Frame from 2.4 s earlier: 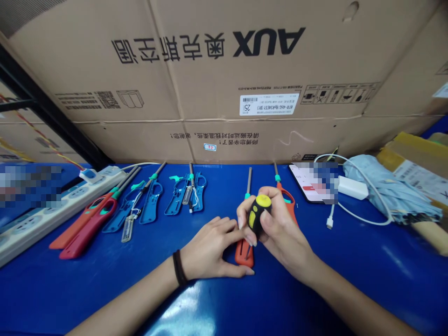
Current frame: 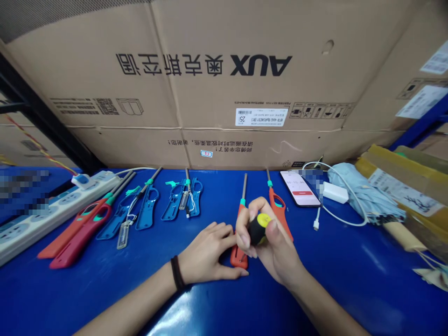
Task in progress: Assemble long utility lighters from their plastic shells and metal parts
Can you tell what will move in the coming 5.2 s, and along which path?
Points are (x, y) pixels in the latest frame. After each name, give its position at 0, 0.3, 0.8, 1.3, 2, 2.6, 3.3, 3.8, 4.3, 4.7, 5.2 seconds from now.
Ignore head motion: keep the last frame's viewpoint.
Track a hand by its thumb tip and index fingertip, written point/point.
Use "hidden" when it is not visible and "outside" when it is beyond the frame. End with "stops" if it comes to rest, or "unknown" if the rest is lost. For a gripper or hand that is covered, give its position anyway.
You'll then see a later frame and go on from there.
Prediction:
black and yellow screwdriver: (257, 231) (256, 231) (244, 238) (250, 238) (252, 233) (248, 230) (254, 227) (251, 224) (245, 232) (247, 234) (248, 240)
orange utility lighter: (240, 237) (240, 237) (240, 236) (240, 233) (240, 235) (240, 237) (240, 237) (240, 237) (241, 238) (240, 237) (241, 226)
right hand: (273, 212)/(251, 224) (268, 202)/(241, 232) (252, 229)/(233, 227) (247, 247)/(243, 223) (252, 240)/(243, 223) (265, 215)/(232, 220) (261, 225)/(245, 212) (265, 212)/(238, 210) (253, 224)/(235, 220) (257, 224)/(238, 226) (246, 254)/(244, 231)

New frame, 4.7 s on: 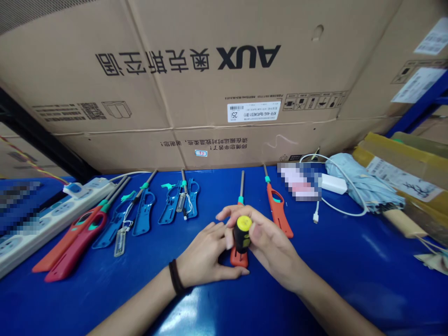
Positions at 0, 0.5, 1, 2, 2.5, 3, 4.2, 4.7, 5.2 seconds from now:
black and yellow screwdriver: (242, 235) (242, 242) (239, 247) (245, 239) (235, 252) (264, 223) (306, 241) stops
orange utility lighter: (239, 236) (240, 225) (239, 225) (241, 221) (242, 219) (240, 226) (233, 213) (235, 226) (258, 209)
left hand: (246, 273)/(242, 249) (245, 272)/(241, 252) (243, 270)/(236, 257) unknown
right hand: (252, 224)/(233, 226) (240, 257)/(239, 232) (245, 253)/(224, 235) (235, 257)/(250, 235) (242, 250)/(220, 257) (281, 198)/(264, 202) (315, 277)/(304, 266) (230, 229)/(223, 209) (259, 213)/(257, 215)

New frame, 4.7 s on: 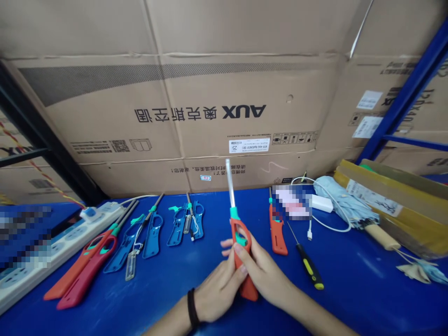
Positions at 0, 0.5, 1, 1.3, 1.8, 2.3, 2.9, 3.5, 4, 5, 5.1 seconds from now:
orange utility lighter: (240, 242) (259, 226) (253, 243) (253, 245) (250, 240) (254, 250) (243, 246) (257, 238) (247, 237) (238, 248) (237, 249)
left hand: (245, 265)/(249, 254) (233, 256)/(232, 282) (238, 270)/(231, 294) (238, 269)/(230, 291) (238, 266)/(231, 291) (238, 267)/(230, 290) (224, 264)/(223, 288) (232, 271)/(225, 293) (230, 263)/(219, 285) (235, 238)/(236, 247) (238, 242)/(237, 250)
right hand: (237, 243)/(230, 226) (260, 229)/(259, 232) (250, 237)/(254, 252) (251, 239)/(251, 252) (246, 247)/(240, 253) (246, 249)/(247, 255) (246, 250)/(244, 263) (244, 251)/(254, 253) (247, 240)/(247, 250) (248, 269)/(245, 239) (247, 269)/(243, 239)

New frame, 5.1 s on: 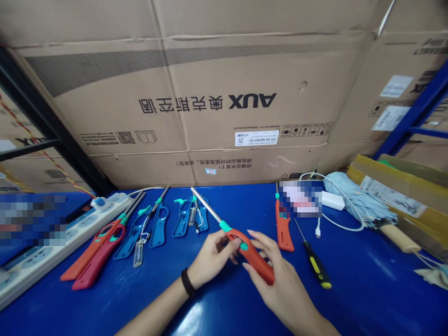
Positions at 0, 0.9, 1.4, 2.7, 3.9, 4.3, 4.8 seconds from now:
orange utility lighter: (242, 244) (253, 231) (247, 215) (250, 213) (229, 191) stops
blue slotted lighter shell half: (181, 223) (181, 223) (181, 223) hidden (174, 273) (198, 269) (227, 264)
blue lighter shell half: (203, 217) (203, 217) (203, 217) (205, 228) (190, 253) (211, 283) (244, 247)
metal nozzle tube with wired igniter: (196, 206) (196, 206) (196, 206) (194, 202) (196, 217) (222, 235) (242, 215)
left hand: (243, 237)/(241, 245) (224, 220)/(228, 234) (189, 201)/(191, 211) (210, 209)/(199, 199) (210, 236)/(202, 213) (236, 276)/(232, 233) (262, 236)/(249, 210)
right hand: (252, 264)/(248, 234) (254, 233)/(257, 241) (250, 219)/(257, 223) (270, 231)/(268, 232) (243, 193)/(239, 187) (273, 209)/(267, 202) (271, 216)/(264, 214)

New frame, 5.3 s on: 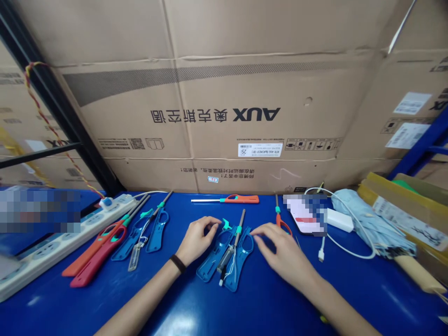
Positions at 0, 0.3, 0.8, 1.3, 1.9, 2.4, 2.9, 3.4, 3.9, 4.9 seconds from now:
blue slotted lighter shell half: (212, 259) (213, 262) (221, 278) (226, 280) stops
blue lighter shell half: (239, 262) (240, 262) (259, 269) (265, 272) (269, 275) stops
metal nozzle tube with wired igniter: (237, 240) (238, 239) (248, 243) (249, 245) (251, 247) (251, 247) (251, 247) (252, 248) (253, 247) (248, 239)
left hand: (218, 222)/(222, 224) (225, 240)/(224, 233) (226, 256)/(231, 238) (227, 255)/(233, 236) (226, 291)/(226, 286) (222, 284)/(226, 287) (207, 256)/(208, 260) (231, 259)/(226, 261) (221, 231)/(224, 219) (221, 229)/(218, 225)
right hand: (256, 237)/(250, 237) (230, 288)/(226, 264) (252, 296)/(250, 275) (245, 268)/(249, 270) (249, 263)/(250, 268) (249, 262)/(251, 267) (256, 235)/(263, 243) (253, 257)/(261, 260) (255, 252)/(260, 257) (250, 262)/(247, 236)

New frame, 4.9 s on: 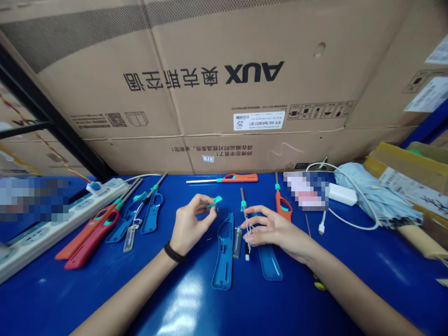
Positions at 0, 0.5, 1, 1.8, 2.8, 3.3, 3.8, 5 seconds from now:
metal nozzle tube with wired igniter: (246, 217) (251, 209) (250, 209) (239, 208) (239, 207) (236, 204) (235, 204) (232, 206)
green plastic trigger: (216, 201) (231, 216) (237, 233) (239, 230) (257, 214) (253, 215) (243, 224) (244, 230)
left hand: (217, 208)/(214, 204) (233, 220)/(236, 213) (238, 236)/(237, 233) (238, 239)/(237, 231) (224, 214)/(229, 205) (220, 210)/(228, 206) (227, 224)/(229, 215) (227, 224)/(229, 215)
right hand: (248, 240)/(245, 214) (249, 234)/(247, 206) (246, 234)/(246, 209) (238, 240)/(240, 230) (257, 205)/(271, 214) (250, 212)/(258, 206) (241, 230)/(242, 223) (239, 227)/(247, 227)

